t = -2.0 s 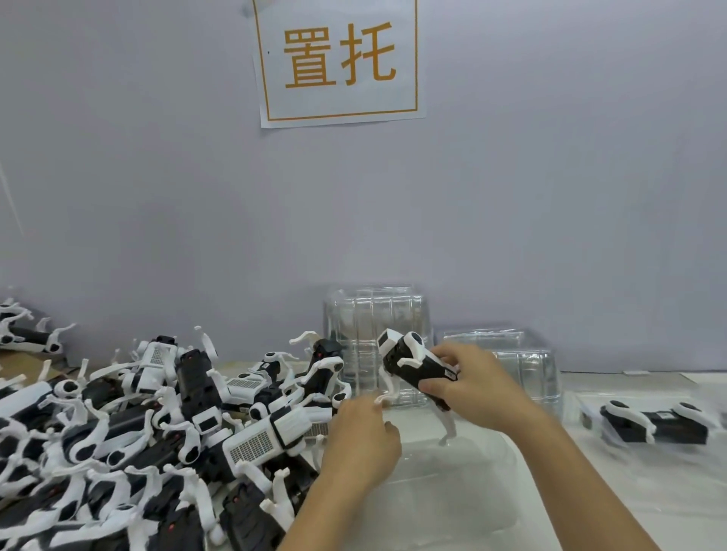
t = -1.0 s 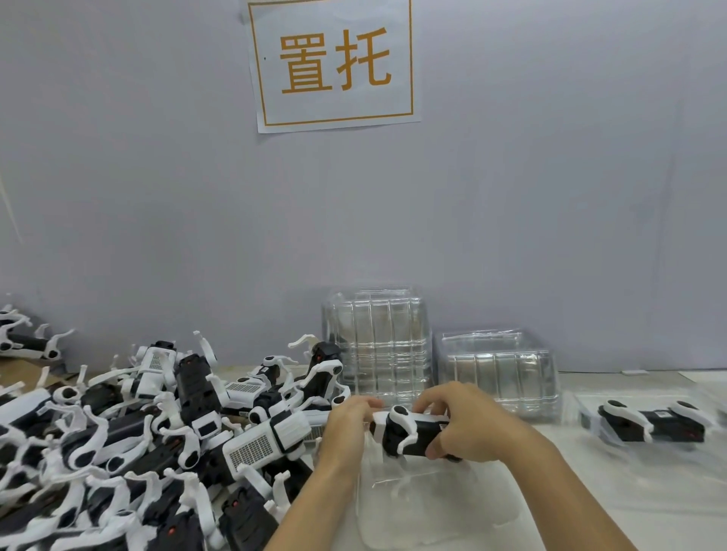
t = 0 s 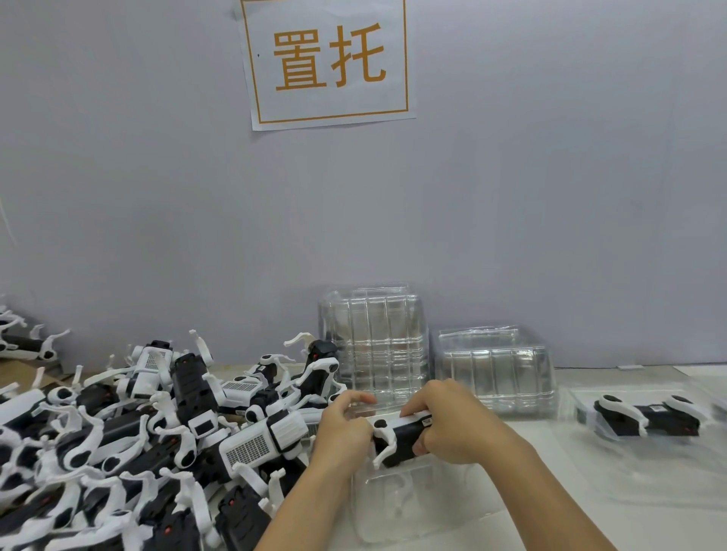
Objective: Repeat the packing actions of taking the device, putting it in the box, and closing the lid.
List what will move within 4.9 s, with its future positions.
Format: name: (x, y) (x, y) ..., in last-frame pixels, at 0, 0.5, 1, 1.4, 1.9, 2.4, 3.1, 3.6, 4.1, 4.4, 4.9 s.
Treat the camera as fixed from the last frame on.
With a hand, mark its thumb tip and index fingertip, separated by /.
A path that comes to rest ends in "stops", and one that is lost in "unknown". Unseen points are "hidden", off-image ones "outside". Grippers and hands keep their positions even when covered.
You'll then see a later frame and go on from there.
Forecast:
black and white robot dog toy: (409, 437) (415, 441) (423, 437) (421, 432) (422, 437) (407, 440) (430, 433) (433, 426) (400, 363) (401, 356) (368, 313)
clear plastic tray: (424, 474) (427, 475) (431, 472) (427, 468) (428, 470) (420, 471) (430, 461) (432, 438) (407, 377) (406, 371) (353, 321)
left hand: (360, 436)/(378, 402) (400, 422)/(391, 425) (398, 419)/(389, 425) (402, 423)/(389, 425) (403, 421)/(391, 419) (381, 398)/(392, 419) (449, 431)/(435, 394) (459, 476)/(442, 401) (425, 463)/(413, 378) (432, 428)/(412, 359) (337, 331)/(363, 325)
right hand: (413, 445)/(399, 418) (418, 444)/(404, 413) (441, 422)/(436, 397) (440, 410)/(443, 400) (447, 425)/(456, 415) (383, 416)/(383, 419) (457, 384)/(440, 384) (468, 364)/(455, 362) (433, 353)/(446, 320) (448, 333)/(449, 311) (487, 330)/(459, 325)

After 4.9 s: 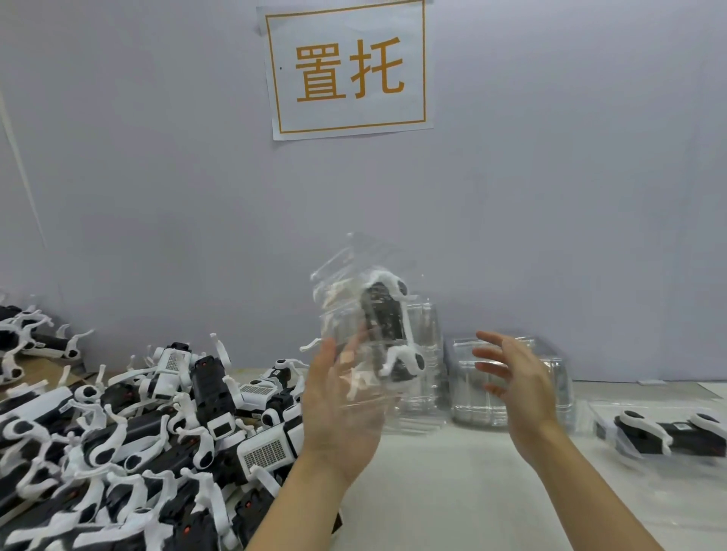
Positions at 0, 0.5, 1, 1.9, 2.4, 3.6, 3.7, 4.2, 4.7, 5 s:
black and white robot dog toy: (387, 322) (396, 326) (445, 404) (529, 430) (588, 435) (675, 433) stops
clear plastic tray: (375, 329) (384, 335) (459, 422) (536, 453) (603, 464) (648, 448) stops
clear plastic tray: hidden hidden hidden hidden hidden hidden hidden (372, 323) (351, 238) (373, 265)
left hand: (357, 339)/(379, 333) (349, 340)/(392, 334) (468, 445)/(446, 382) (401, 414)/(422, 411) (388, 439)/(410, 421) (406, 440)/(428, 430) (406, 438)/(428, 429) (409, 434)/(432, 426) (401, 410)/(420, 397) (324, 342)/(343, 338)
right hand: (504, 340)/(476, 335) (485, 346)/(459, 348) (525, 347)/(504, 337) (385, 394)/(364, 383) (461, 412)/(460, 413) (468, 355)/(467, 346) (448, 334)/(450, 312) (391, 306)/(385, 299) (398, 232)/(389, 222) (401, 309)/(395, 291)

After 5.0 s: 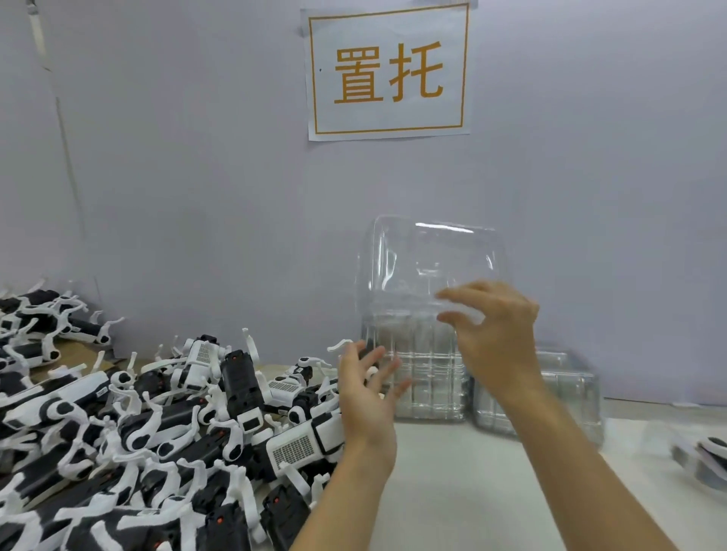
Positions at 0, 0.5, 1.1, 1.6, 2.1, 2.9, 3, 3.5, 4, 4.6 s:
black and white robot dog toy: (306, 443) (306, 443) (311, 437) (304, 395) (392, 328) (440, 350) (441, 353) (515, 396) (475, 435) (459, 440)
clear plastic tray: (432, 273) (450, 359) (518, 497) (518, 497) (518, 497) (518, 497) (518, 497) (514, 495) (505, 491) (487, 484)
left hand: (356, 344)/(374, 341) (351, 346)/(361, 342) (367, 445)/(357, 409) (350, 380)/(338, 362) (381, 277)/(369, 291) (402, 322)/(411, 340) (401, 325)/(408, 348) (431, 431)/(432, 398) (419, 433)/(421, 403) (414, 411)/(413, 404)
right hand: (435, 316)/(431, 297) (476, 362)/(474, 342) (471, 460)/(462, 420) (403, 405)/(395, 368) (382, 366)/(402, 312) (452, 350)/(450, 337) (435, 374)/(435, 334) (510, 424)/(503, 393) (474, 461)/(459, 424) (447, 461)/(446, 444)

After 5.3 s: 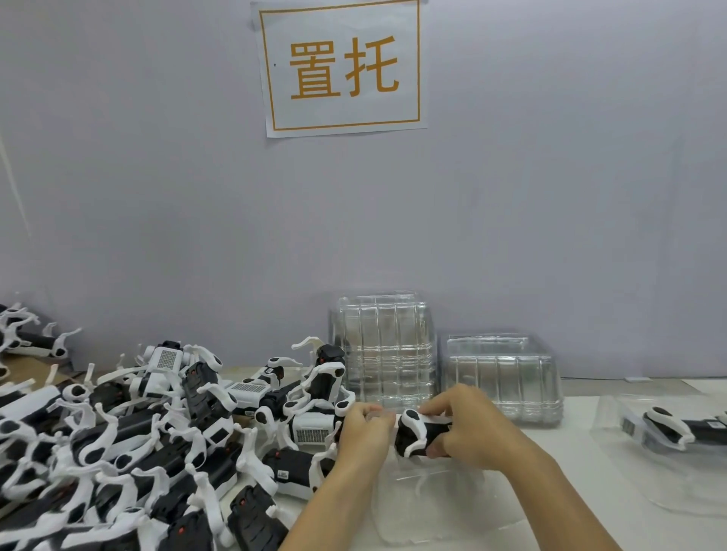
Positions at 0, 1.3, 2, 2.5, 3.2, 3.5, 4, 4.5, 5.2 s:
black and white robot dog toy: (427, 435) (418, 448) (417, 449) (415, 449) (441, 446) (441, 446) (441, 447) (430, 443) (410, 446)
left hand: (386, 417)/(387, 413) (375, 434)/(384, 414) (377, 437)/(386, 414) (375, 435)/(385, 413) (432, 414)/(439, 401) (437, 429)/(441, 420) (433, 432)/(442, 425) (407, 405)/(421, 403) (364, 411)/(388, 402)
right hand: (425, 454)/(409, 437) (387, 453)/(376, 432) (392, 453)/(382, 422) (401, 465)/(379, 423) (462, 433)/(457, 421) (463, 440)/(463, 426) (439, 422)/(437, 423) (440, 415)/(428, 420) (378, 424)/(374, 417)

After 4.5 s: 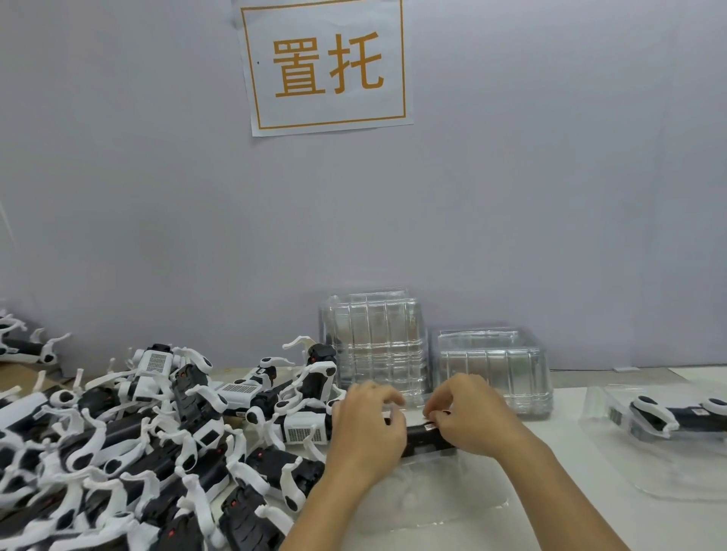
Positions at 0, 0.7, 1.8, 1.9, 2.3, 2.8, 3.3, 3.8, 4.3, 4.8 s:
black and white robot dog toy: (420, 439) (401, 442) (424, 439) (424, 440) (427, 421) (406, 366) (403, 365) (382, 345) (360, 324) (439, 440)
clear plastic tray: (429, 468) (426, 468) (431, 470) (430, 471) (427, 432) (413, 379) (410, 367) (383, 350) (355, 333) (445, 459)
left hand: (397, 401)/(411, 399) (355, 409)/(379, 399) (454, 464)/(434, 407) (449, 481)/(432, 412) (447, 467)/(435, 400) (425, 440)/(415, 362) (436, 409)/(406, 343) unknown
right hand: (431, 410)/(419, 416) (369, 421)/(365, 414) (437, 383)/(426, 381) (436, 381)/(425, 380) (441, 375)/(440, 359) (430, 356)/(443, 317) (465, 311)/(454, 296) (398, 334)/(397, 316) (422, 325)/(415, 326) (505, 324)/(478, 313)

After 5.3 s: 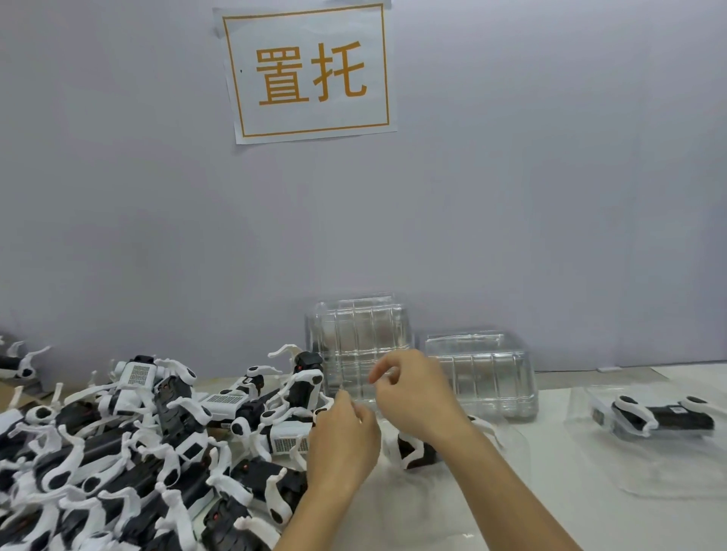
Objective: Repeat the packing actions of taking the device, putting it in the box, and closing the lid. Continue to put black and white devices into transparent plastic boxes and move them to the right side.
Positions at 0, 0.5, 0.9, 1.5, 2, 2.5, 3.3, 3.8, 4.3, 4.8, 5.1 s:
black and white robot dog toy: (437, 445) (503, 422) (597, 416) (622, 419) stops
clear plastic tray: (445, 468) (511, 449) (603, 445) (614, 438) stops
clear plastic tray: hidden hidden hidden hidden (360, 327) (360, 327) (360, 278) (358, 283) (354, 270) (309, 278) (395, 250)
clear plastic tray: hidden hidden hidden hidden hidden hidden (361, 285) (359, 290) (355, 278) (306, 299) (328, 342)
left hand: (359, 404)/(361, 416) (364, 416)/(376, 409) (362, 420)/(374, 411) (365, 430)/(383, 424) (374, 433)/(392, 425) (378, 434)/(394, 428) (378, 427)/(394, 419) (381, 429)/(398, 419) (377, 391)/(386, 382) (307, 324)/(320, 328) (317, 352)/(325, 348)
right hand: (389, 381)/(365, 381) (386, 414)/(388, 390) (482, 403)/(482, 407) (472, 381)/(466, 367) (358, 316)/(352, 316) (347, 332)/(354, 317) (364, 263)/(353, 258) (361, 263)/(347, 255) (364, 255)/(352, 248) (315, 270)/(312, 249) (399, 242)/(398, 231)

